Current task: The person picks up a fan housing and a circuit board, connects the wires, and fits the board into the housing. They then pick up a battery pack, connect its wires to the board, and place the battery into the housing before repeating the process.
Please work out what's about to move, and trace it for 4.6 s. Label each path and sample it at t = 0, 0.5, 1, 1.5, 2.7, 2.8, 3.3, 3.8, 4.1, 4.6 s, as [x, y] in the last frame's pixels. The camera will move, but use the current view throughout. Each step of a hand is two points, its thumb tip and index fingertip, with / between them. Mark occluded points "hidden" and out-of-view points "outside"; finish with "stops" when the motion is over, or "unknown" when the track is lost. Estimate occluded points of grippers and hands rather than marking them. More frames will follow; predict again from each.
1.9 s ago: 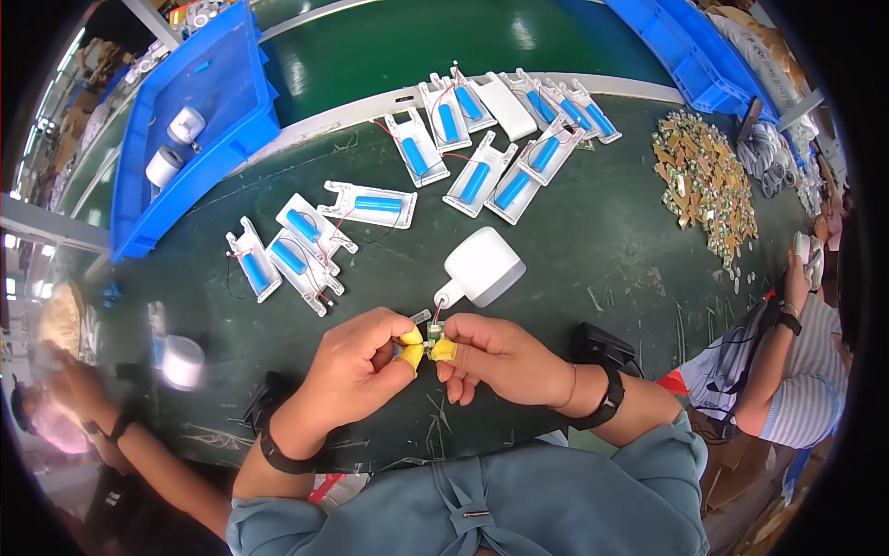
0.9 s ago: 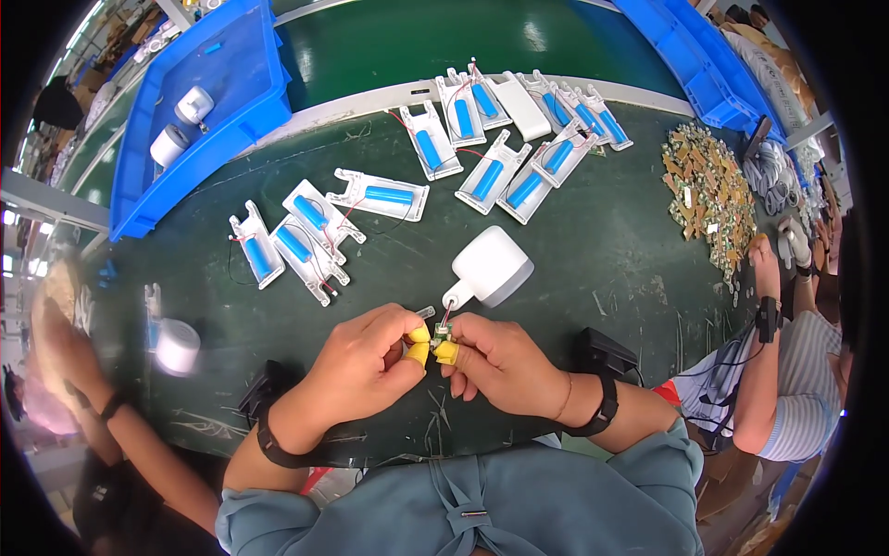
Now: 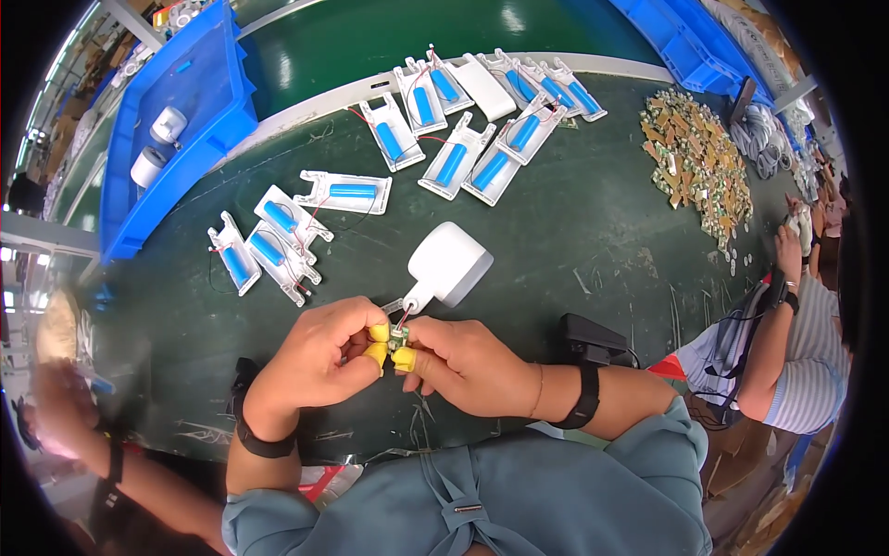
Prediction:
white fan head with wired circuit board: [449, 264] [444, 273] [442, 273] [409, 315] [138, 374] [138, 374] [138, 374] [138, 374] hidden hidden
white housing with blue battery: [388, 309] [393, 312] [405, 315] [348, 356] [120, 355] [120, 355] [120, 355] [120, 355] hidden hidden
white housing with blue battery: [233, 257] [233, 257] [233, 257] [233, 257] [262, 314] [292, 332] [389, 344] [401, 331] hidden hidden
left hand: [365, 358]/[379, 337] [361, 365]/[380, 346] [355, 370]/[371, 351] [312, 392]/[327, 374] [232, 310]/[234, 292] [262, 337]/[265, 311] [384, 344]/[391, 326] [392, 347]/[395, 321] [378, 345]/[380, 332] [379, 338]/[378, 321]
right hand: [415, 352]/[411, 352] [414, 359]/[396, 366] [401, 362]/[388, 371] [417, 396]/[401, 399] [414, 381]/[399, 386] [413, 375]/[397, 379] [422, 337]/[408, 317] [426, 335]/[416, 321] [408, 339]/[408, 331] [410, 333]/[410, 323]

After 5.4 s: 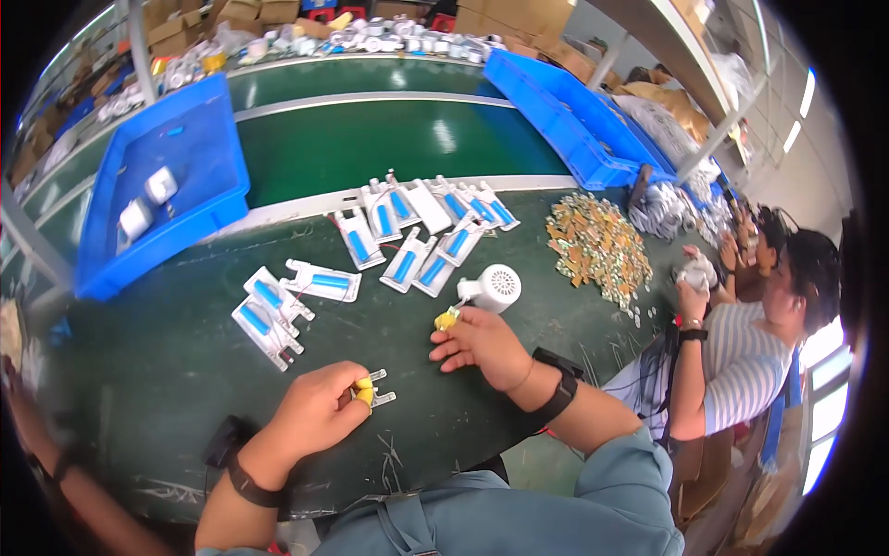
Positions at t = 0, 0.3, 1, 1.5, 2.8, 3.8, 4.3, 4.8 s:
white fan head with wired circuit board: [497, 286] [425, 318] [415, 328] [414, 331] [405, 335] stops
white housing with blue battery: [369, 391] [348, 372] hidden hidden hidden hidden hidden hidden
left hand: [360, 400]/[365, 385] [349, 389]/[351, 368] [359, 403]/[361, 383] [361, 408]/[365, 388] [350, 419]/[357, 402] stops
right hand: [443, 324]/[435, 328] [389, 374]/[378, 378] [390, 398]/[383, 403] [395, 401]/[383, 396] [380, 419]/[369, 421] [378, 425]/[367, 420] [383, 418]/[371, 423] [383, 419]/[375, 426]

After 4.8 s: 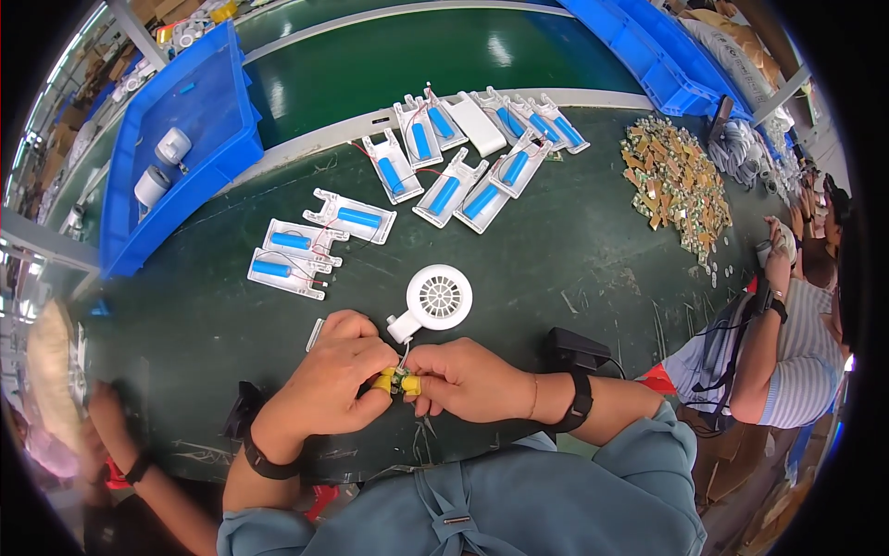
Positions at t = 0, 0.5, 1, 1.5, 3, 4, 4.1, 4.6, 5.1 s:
white fan head with wired circuit board: [438, 297] [437, 298] [437, 296] [435, 300] [169, 151] [168, 176] stops
white fan head with wired circuit board: hidden [562, 244] [562, 244] [562, 244] [562, 244] [570, 241] [561, 243] [482, 260] [472, 270]
white housing with blue battery: hidden hidden hidden [355, 368] [143, 173] [141, 207] stops
white housing with blue battery: [282, 271] [282, 271] [282, 271] [282, 271] [282, 271] [298, 282] [307, 302] [344, 338] [367, 337]
right hand: [419, 382]/[411, 388] [419, 382]/[409, 387] [431, 381]/[433, 368] [439, 328]/[448, 253] [428, 317]/[420, 303] [508, 251]/[495, 251] [495, 259]/[485, 262] [423, 325]/[414, 331] [419, 342]/[411, 340]

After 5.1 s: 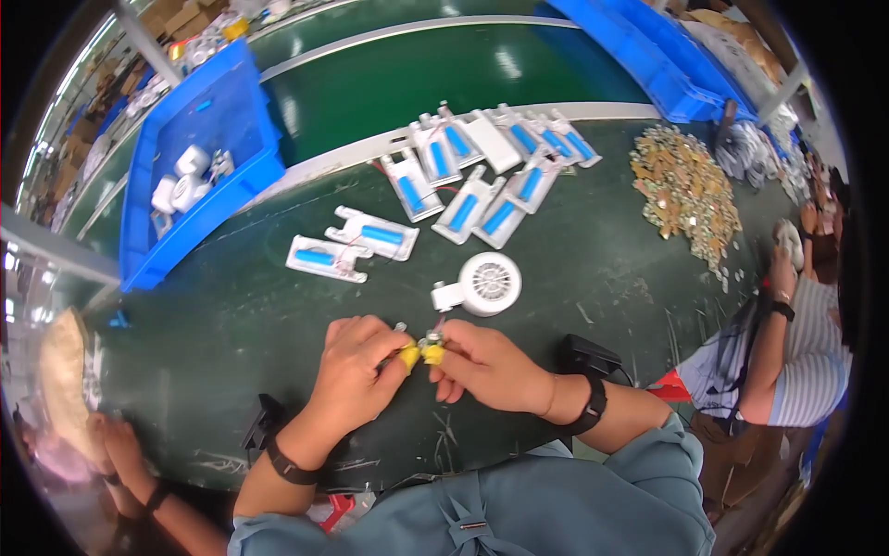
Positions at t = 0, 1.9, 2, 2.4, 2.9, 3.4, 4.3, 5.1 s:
white fan head with wired circuit board: [488, 284] [479, 292] [478, 292] [472, 300] [472, 301] [458, 311] [454, 314] [218, 407]
white housing with blue battery: [388, 350] [395, 386] [395, 387] [394, 393] [394, 394] [380, 412] [383, 412] hidden
left hand: [401, 360]/[407, 347] [406, 379]/[409, 354] [406, 381]/[410, 354] [405, 387]/[412, 368] [408, 388]/[413, 365] [389, 394]/[397, 374] [382, 397]/[396, 380] [197, 371]/[194, 352]
right hand: [438, 355]/[430, 353] [438, 375]/[429, 374] [438, 376]/[429, 374] [443, 378]/[444, 381] [441, 379]/[448, 378] [432, 388]/[413, 395] [428, 397]/[419, 403] [487, 261]/[497, 213]

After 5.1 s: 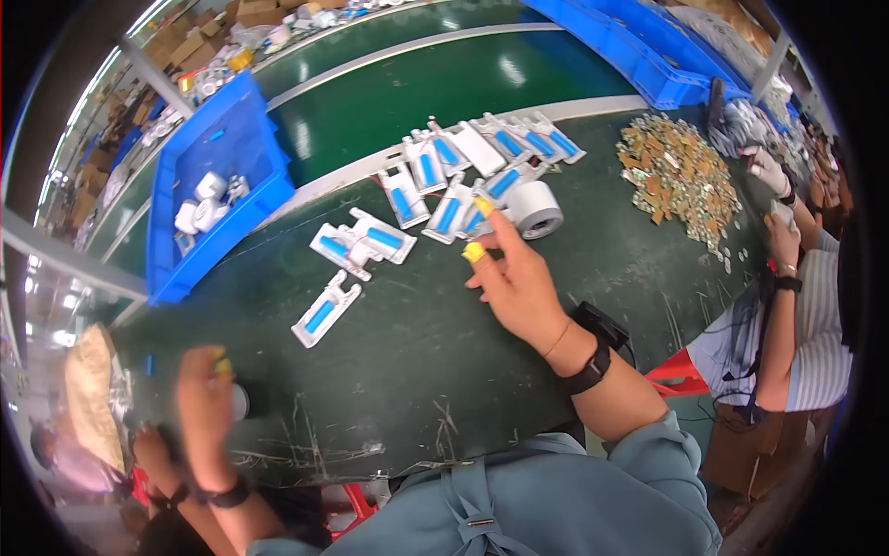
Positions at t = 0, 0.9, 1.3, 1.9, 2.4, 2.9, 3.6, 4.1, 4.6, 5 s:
white fan head with wired circuit board: [238, 403] [212, 402] stops
white fan head with wired circuit board: [533, 210] [502, 243] [471, 279] [482, 270] [471, 281] [471, 282] [467, 291] [463, 289] [465, 290] [459, 295]
white housing with blue battery: [322, 314] [358, 337] [373, 340] [381, 332] [380, 340] [378, 339] [367, 342] [383, 354] [393, 356] [383, 355]
left hand: [219, 369]/[216, 353] [357, 334]/[368, 317] [372, 345]/[380, 331] [381, 349]/[392, 329] [412, 369]/[417, 346] [415, 367]/[417, 345] [414, 376]/[418, 353] stops
right hand: [478, 259]/[485, 214] [490, 283]/[495, 254] [444, 357]/[440, 330] [456, 339]/[456, 312] [450, 359]/[445, 324] [455, 358]/[447, 316] [453, 365]/[438, 328] stops

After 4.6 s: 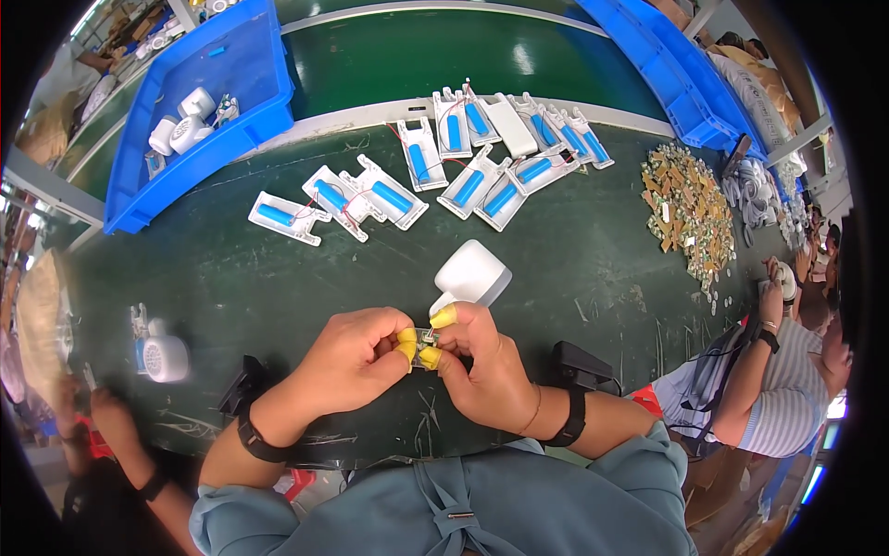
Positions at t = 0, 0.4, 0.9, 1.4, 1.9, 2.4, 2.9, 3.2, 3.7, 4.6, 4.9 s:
white fan head with wired circuit board: [472, 275] [466, 280] [461, 282] [447, 284] [439, 286] [354, 302] [168, 297] stops
white fan head with wired circuit board: hidden hidden [599, 191] [599, 191] [599, 191] [599, 191] [599, 191] [579, 189] [571, 281] [427, 236] [434, 237]
white housing with blue battery: [389, 341] [380, 339] [354, 305] [356, 308] [346, 311] [268, 298] [175, 303] [133, 304] stops
white housing with blue battery: hidden hidden hidden hidden hidden [268, 243] [268, 243] [352, 270] [375, 330] [387, 339] [393, 350]
left hand: [395, 354]/[410, 340] [398, 360]/[413, 343] [373, 360]/[395, 340] [369, 364]/[388, 342] [349, 350]/[365, 330] [266, 317]/[274, 304] [263, 306]/[275, 269] [353, 314]/[381, 300] [369, 342]/[385, 330] [377, 345]/[396, 331] [386, 349]/[407, 331]
right hand: [440, 352]/[444, 314] [440, 353]/[444, 319] [427, 357]/[415, 323] [420, 359]/[414, 324] [414, 375]/[410, 354] [430, 364]/[435, 358] [590, 241]/[619, 230] [582, 244]/[597, 246] [528, 311]/[497, 300] [445, 336]/[419, 312] [439, 340]/[422, 325]

